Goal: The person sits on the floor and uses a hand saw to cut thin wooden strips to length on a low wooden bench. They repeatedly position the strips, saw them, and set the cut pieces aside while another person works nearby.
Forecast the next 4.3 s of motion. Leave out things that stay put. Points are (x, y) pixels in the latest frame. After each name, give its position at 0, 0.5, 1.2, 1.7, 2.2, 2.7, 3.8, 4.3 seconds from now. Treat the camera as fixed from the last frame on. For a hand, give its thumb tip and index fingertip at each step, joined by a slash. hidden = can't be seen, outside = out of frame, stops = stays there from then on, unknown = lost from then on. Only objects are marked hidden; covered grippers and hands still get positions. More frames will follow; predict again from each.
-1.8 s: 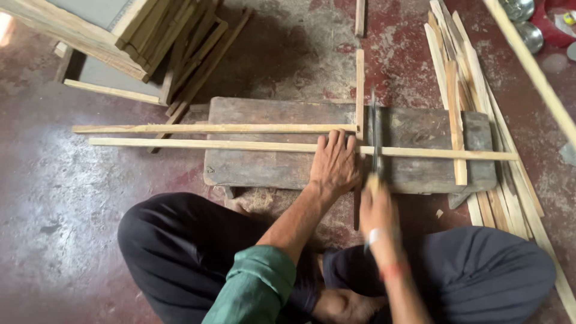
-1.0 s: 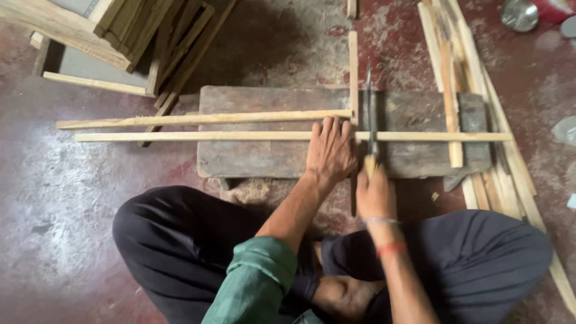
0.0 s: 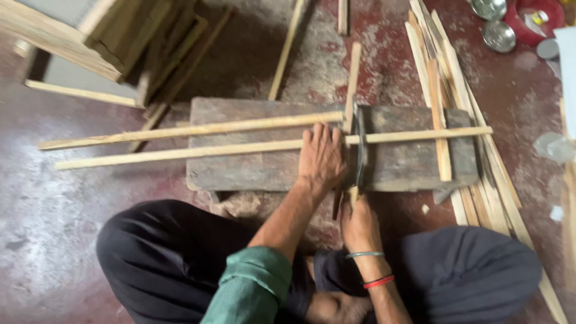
hand saw with wooden handle: (359, 173) (363, 176) (362, 176) (362, 149) (360, 186) (364, 159) (363, 171) (370, 172)
long pale wooden strip: (277, 146) (279, 147) (282, 145) (279, 142) (278, 148) (279, 150) (292, 140) (296, 144)
pinkish wooden strip with tapered end: (347, 129) (347, 129) (347, 129) (347, 129) (347, 129) (347, 129) (360, 130) (356, 128)
left hand: (349, 148)/(339, 137) (350, 146)/(340, 133) (351, 148)/(339, 134) (346, 156)/(335, 142) (350, 148)/(340, 130) (348, 153)/(337, 142) (355, 108)/(360, 90) (349, 113)/(350, 87)
right hand: (355, 199)/(361, 196) (355, 192)/(358, 180) (352, 197)/(358, 189) (351, 183)/(356, 184) (349, 202)/(353, 192) (354, 194)/(360, 197) (357, 201)/(361, 205) (369, 202)/(373, 200)

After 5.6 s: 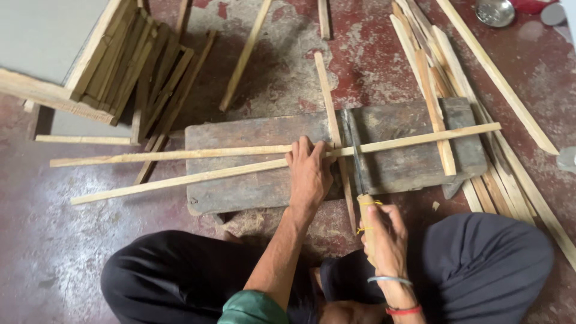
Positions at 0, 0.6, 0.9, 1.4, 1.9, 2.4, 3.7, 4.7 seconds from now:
hand saw with wooden handle: (362, 180) (360, 173) (359, 164) (357, 159) (359, 184) (354, 148) (349, 142) (352, 143)
long pale wooden strip: (286, 163) (288, 159) (288, 157) (286, 159) (287, 163) (284, 157) (281, 155) (281, 152)
left hand: (330, 153)/(329, 146) (326, 160)/(328, 147) (325, 164)/(328, 147) (327, 168)/(330, 151) (327, 169)/(326, 136) (331, 163)/(328, 147) (324, 169)/(324, 146) (330, 169)/(323, 135)
right hand: (370, 197)/(367, 199) (367, 190)/(364, 193) (368, 189)/(365, 193) (365, 192)/(364, 194) (365, 195)/(365, 192) (362, 185)/(363, 188) (358, 173)/(358, 180) (361, 174)/(360, 175)

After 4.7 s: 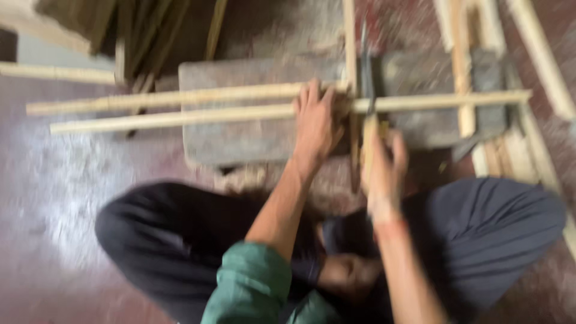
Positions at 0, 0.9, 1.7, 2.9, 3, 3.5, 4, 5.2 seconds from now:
hand saw with wooden handle: (370, 103) (372, 111) (387, 147) (412, 129) (410, 135) (410, 145) (409, 133) (420, 129)
long pale wooden strip: (290, 112) (289, 119) (283, 120) (287, 121) (291, 116) (221, 124) (227, 128) (226, 128)
long rough tan wooden strip: (187, 97) (187, 97) (187, 97) (187, 97) (187, 97) (187, 97) (187, 97) (232, 106)
left hand: (342, 132)/(338, 94) (333, 132)/(335, 115) (340, 120)/(339, 101) (334, 124)/(334, 101) (333, 117)/(336, 100) (336, 118)/(336, 103) (304, 125)/(297, 106) (296, 107)/(296, 96)
right hand: (377, 138)/(374, 139) (374, 143)/(372, 149) (377, 143)/(374, 147) (379, 132)/(377, 135) (383, 138)/(376, 148) (391, 171)/(388, 170) (378, 171)/(401, 155) (375, 170)/(399, 150)

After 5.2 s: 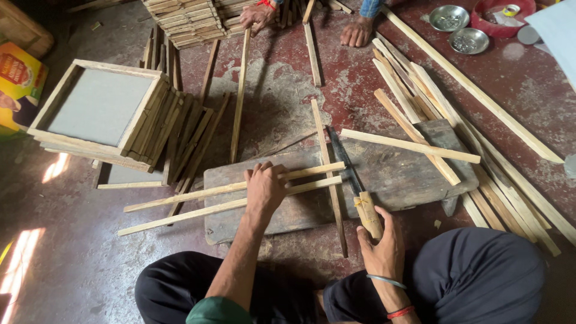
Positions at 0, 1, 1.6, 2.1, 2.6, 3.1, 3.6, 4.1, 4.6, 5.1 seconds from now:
long rough tan wooden strip: (236, 187) (219, 189) (219, 195) stops
short pale wooden strip: (410, 146) (410, 146) (410, 146) (410, 146) (410, 146) (352, 132) (289, 181) (295, 178) stops
left hand: (287, 182)/(285, 173) (286, 195)/(286, 178) (285, 194)/(286, 178) (287, 194)/(287, 179) (287, 193)/(290, 178) (294, 200)/(301, 180) (290, 195)/(299, 183) (298, 198)/(299, 183) stops
right hand: (359, 228)/(376, 207) (336, 184)/(342, 173) (340, 187)/(345, 173) (345, 187)/(350, 175) (381, 167)/(381, 155) (368, 150)/(360, 136) (322, 171)/(317, 164) (353, 167)/(347, 164) (358, 168)/(354, 168) (361, 169)/(357, 164)

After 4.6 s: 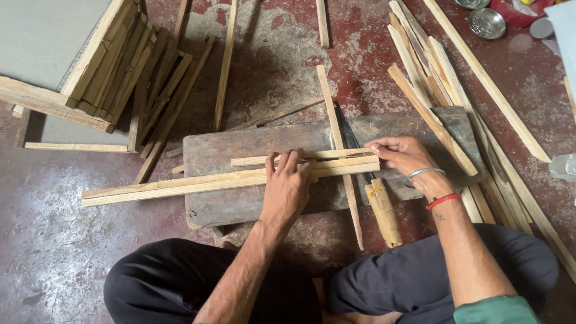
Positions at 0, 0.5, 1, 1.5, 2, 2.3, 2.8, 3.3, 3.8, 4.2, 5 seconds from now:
long pale wooden strip: (231, 184) (230, 185) (231, 183) (231, 184) (239, 186) (241, 183) (253, 177) (269, 182) (353, 110) (380, 101) (356, 145)
long rough tan wooden strip: (231, 176) (230, 177) (231, 176) (231, 177) (238, 178) (240, 176) (252, 170) (270, 174) (363, 110) (390, 104) (357, 152)
short pale wooden strip: (304, 156) (304, 155) (305, 154) (305, 158) (307, 160) (311, 158) (332, 161) (351, 191) (376, 191) (385, 152) (277, 190)
left hand: (310, 177)/(310, 162) (311, 178)/(312, 162) (312, 175)/(312, 163) (309, 175)/(306, 152) (300, 178)/(309, 156) (273, 184)/(272, 155) (276, 181)/(283, 155) (310, 213)/(321, 197) (361, 209)/(344, 166) (379, 178)/(361, 164) (301, 175)/(315, 151)
right hand: (375, 149)/(368, 148) (378, 151)/(372, 145) (376, 174)/(370, 146) (369, 174)/(368, 141) (367, 170)/(367, 143) (368, 175)/(369, 147) (387, 189)/(390, 162) (395, 243)/(391, 204) (348, 239)/(364, 213) (318, 245)/(331, 213) (379, 211)/(396, 192)

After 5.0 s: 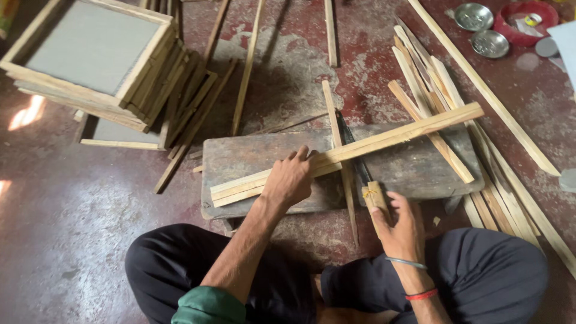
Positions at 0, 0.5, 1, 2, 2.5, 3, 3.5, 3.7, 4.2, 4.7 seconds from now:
hand saw with wooden handle: (368, 179) (379, 208) (384, 263) (354, 169) (355, 166) stops
short pale wooden strip: (277, 186) (283, 181) (283, 175) (283, 173) stops
left hand: (299, 175)/(313, 154) (307, 176)/(324, 153) (307, 174)/(324, 153) (319, 173)/(317, 153) stops
right hand: (368, 208)/(385, 191) (390, 242)/(390, 228) (391, 286)/(375, 263) (352, 189)/(362, 187) (350, 185)/(363, 181) (346, 180)/(358, 176) stops

